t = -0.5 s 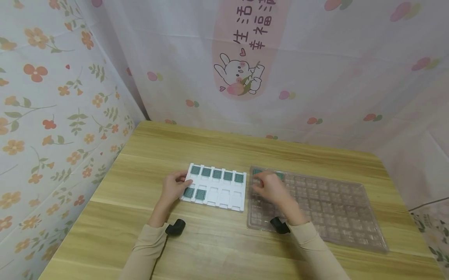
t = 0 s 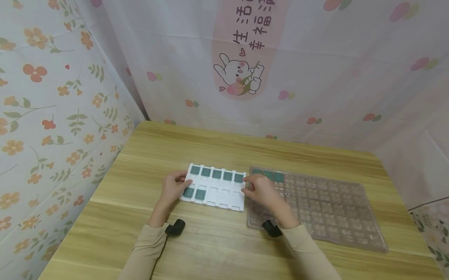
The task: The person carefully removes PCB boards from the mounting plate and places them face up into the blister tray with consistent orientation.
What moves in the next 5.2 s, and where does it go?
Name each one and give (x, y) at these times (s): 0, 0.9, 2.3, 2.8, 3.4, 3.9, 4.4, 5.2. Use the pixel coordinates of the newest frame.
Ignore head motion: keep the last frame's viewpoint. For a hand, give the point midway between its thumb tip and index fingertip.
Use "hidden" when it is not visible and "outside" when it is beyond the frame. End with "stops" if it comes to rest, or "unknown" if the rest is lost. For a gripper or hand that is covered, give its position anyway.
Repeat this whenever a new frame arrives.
green square PCB board: (201, 194) (201, 194) (201, 194) (200, 194) (200, 195) (200, 194) (203, 193) (213, 192)
right hand: (245, 186) (226, 191) (204, 197) (204, 196) (203, 196) (203, 195) (206, 194) (217, 192)

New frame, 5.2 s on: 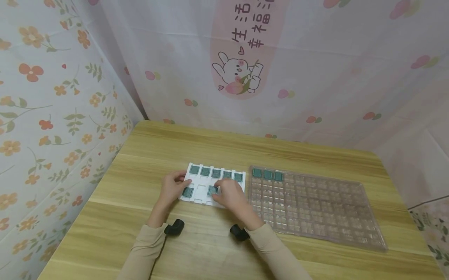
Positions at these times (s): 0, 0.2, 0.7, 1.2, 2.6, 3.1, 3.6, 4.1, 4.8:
green square PCB board: (213, 191) (217, 190) (226, 187) (237, 184) (257, 179) stops
right hand: (216, 192) (221, 191) (229, 189) (240, 185) (260, 182) (261, 184) (260, 183) (260, 184) (255, 183)

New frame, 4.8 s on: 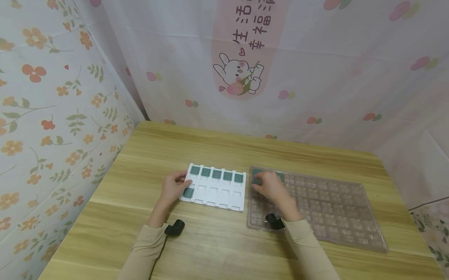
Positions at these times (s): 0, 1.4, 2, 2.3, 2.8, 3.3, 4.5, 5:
right hand: (256, 183) (233, 185) (220, 187) (212, 190) (203, 195) (196, 196) stops

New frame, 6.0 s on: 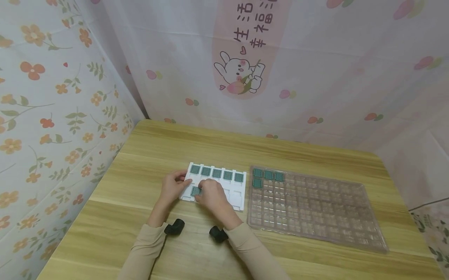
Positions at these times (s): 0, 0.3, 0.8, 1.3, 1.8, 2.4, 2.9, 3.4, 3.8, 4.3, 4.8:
green square PCB board: (196, 191) (199, 190) (207, 187) (216, 184) (227, 181) (239, 179) (250, 179) (260, 180) (266, 182) stops
right hand: (200, 194) (203, 192) (210, 188) (220, 186) (230, 183) (242, 181) (252, 181) (264, 183) (271, 184) stops

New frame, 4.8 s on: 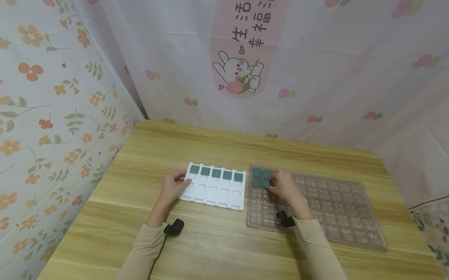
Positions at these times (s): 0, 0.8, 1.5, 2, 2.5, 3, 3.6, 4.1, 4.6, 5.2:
green square PCB board: (239, 177) (239, 177) (239, 177) (239, 177) (239, 177) (239, 177) (238, 177) (238, 177) (242, 178) (250, 178)
right hand: (272, 185) (271, 184) (264, 181) (256, 179) (248, 176) (242, 178) (242, 178) (242, 178) (247, 179) (253, 181)

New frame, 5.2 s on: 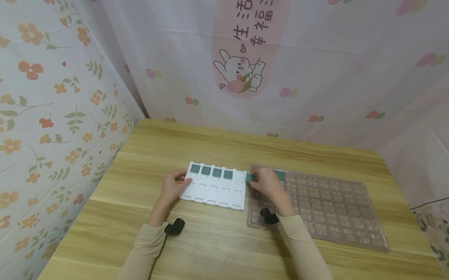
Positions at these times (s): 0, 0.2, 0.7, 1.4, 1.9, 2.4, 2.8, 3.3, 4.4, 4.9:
green square PCB board: (250, 177) (254, 178) (263, 178) (275, 182) (280, 184) (280, 185) (280, 186) (280, 185) hidden hidden
right hand: (254, 180) (257, 180) (266, 180) (280, 184) (286, 186) (286, 187) (286, 188) (284, 186) (268, 178) (255, 177)

